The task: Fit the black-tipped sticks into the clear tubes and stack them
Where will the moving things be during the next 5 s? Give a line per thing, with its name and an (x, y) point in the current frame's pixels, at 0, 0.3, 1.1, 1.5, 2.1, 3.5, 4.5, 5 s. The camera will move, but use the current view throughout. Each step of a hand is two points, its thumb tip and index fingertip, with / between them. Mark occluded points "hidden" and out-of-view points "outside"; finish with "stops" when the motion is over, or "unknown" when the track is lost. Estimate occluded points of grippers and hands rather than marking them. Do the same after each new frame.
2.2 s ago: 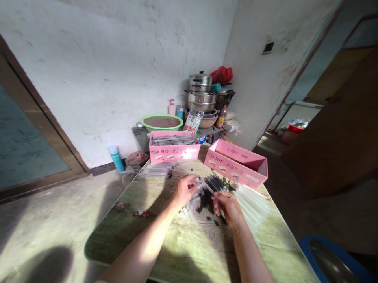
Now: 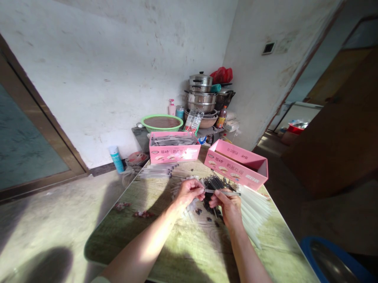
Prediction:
clear plastic pen tube: (222, 193) (221, 192) (213, 196) (223, 190) (223, 190) (221, 192) (221, 192) (218, 193)
left hand: (207, 189)/(203, 190) (209, 189)/(204, 190) (199, 182)/(198, 181) unknown
right hand: (215, 190)/(216, 195) (217, 189)/(216, 197) (209, 195)/(208, 195) (217, 188)/(218, 197) (217, 189)/(220, 196) (214, 191)/(214, 191) (219, 189)/(219, 198) (219, 189)/(218, 196)

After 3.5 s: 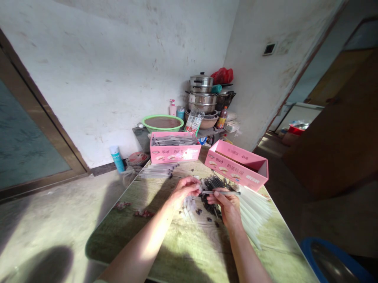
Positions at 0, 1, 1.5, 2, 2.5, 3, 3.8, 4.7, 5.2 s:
clear plastic pen tube: (221, 193) (222, 192) (218, 193) (155, 171) (158, 187) (156, 193) stops
clear plastic pen tube: hidden hidden hidden hidden hidden hidden (230, 206) (240, 191) (244, 190)
left hand: (201, 186)/(199, 184) (211, 192)/(208, 197) (208, 193)/(210, 197) (144, 169)/(145, 170) (151, 168)/(152, 166) (190, 185)/(195, 184) unknown
right hand: (214, 192)/(215, 191) (219, 189)/(220, 198) (219, 189)/(218, 196) (221, 188)/(216, 192) (230, 188)/(233, 199) (226, 202)/(228, 207) (231, 210)/(231, 211) (247, 189)/(250, 191) (252, 190)/(255, 192)

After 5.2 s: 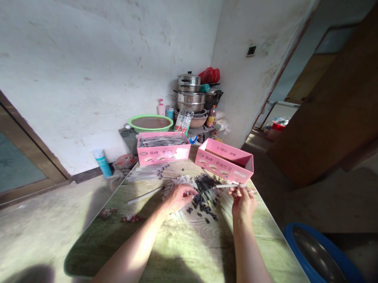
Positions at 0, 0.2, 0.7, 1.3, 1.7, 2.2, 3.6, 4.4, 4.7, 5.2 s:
clear plastic pen tube: (232, 186) (232, 186) (211, 188) (216, 183) (216, 182) (208, 185) (203, 185) stops
left hand: (191, 197)/(198, 196) (191, 197)/(198, 195) (193, 192)/(199, 190) (197, 203)/(198, 205) (193, 196)/(195, 199) (190, 183)/(191, 183) (184, 178)/(185, 180) (186, 180)/(188, 180) stops
right hand: (238, 184)/(242, 186) (239, 185)/(243, 187) (219, 186)/(222, 187) (221, 185)/(224, 186) (220, 187)/(222, 187) (215, 189)/(217, 187) (212, 189)/(214, 188) stops

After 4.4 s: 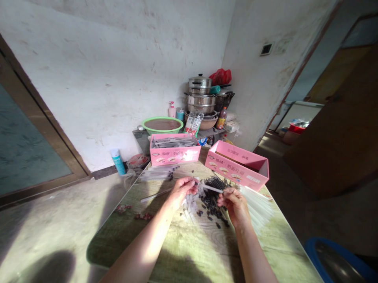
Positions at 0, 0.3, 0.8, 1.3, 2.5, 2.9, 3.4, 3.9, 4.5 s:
clear plastic pen tube: (214, 189) (213, 190) (213, 190) (213, 190) (211, 191) (212, 191) (211, 193) (218, 197) (226, 188)
left hand: (197, 182)/(198, 183) (198, 183)/(199, 184) (200, 184)/(198, 184) (200, 184)/(198, 185) (199, 184)/(196, 185) (199, 184)/(196, 185) (198, 185)/(196, 185) (199, 188)/(199, 181) (198, 207)/(197, 203)
right hand: (223, 193)/(226, 193) (223, 193)/(225, 193) (222, 193)/(225, 193) (222, 193)/(225, 194) (220, 190)/(220, 197) (220, 189)/(221, 197) (218, 192)/(220, 199) (218, 195)/(218, 203) (226, 189)/(225, 195)

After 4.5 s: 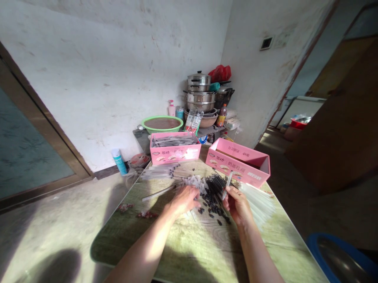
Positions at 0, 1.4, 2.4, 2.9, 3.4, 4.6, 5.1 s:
clear plastic pen tube: (227, 186) (222, 192) (221, 190) (156, 172) hidden hidden hidden
left hand: (199, 205)/(198, 201) (210, 194)/(206, 192) (207, 191)/(210, 190) (143, 172)/(148, 169) (163, 189)/(165, 186) unknown
right hand: (227, 186)/(226, 193) (216, 191)/(215, 191) (219, 186)/(218, 196) (220, 186)/(217, 192) (221, 186)/(217, 192) stops

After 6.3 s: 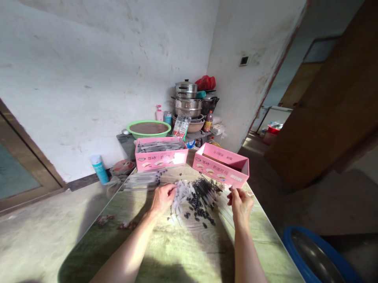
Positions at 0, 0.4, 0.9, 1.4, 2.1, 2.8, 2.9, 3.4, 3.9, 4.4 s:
clear plastic pen tube: hidden hidden (220, 205) (212, 198) (205, 201) (218, 199) (217, 193) (217, 190) (219, 194) (206, 196)
thin black-tipped stick: hidden hidden hidden hidden (190, 187) (189, 193) (192, 193) (197, 192) (195, 195) hidden
left hand: (175, 189)/(179, 189) (174, 187)/(178, 188) (177, 189)/(181, 191) (179, 190)/(183, 191) (190, 194)/(191, 194) (190, 197)/(195, 200) (192, 200)/(197, 198) (189, 199)/(194, 199) (185, 197)/(189, 197) (187, 197)/(192, 196)

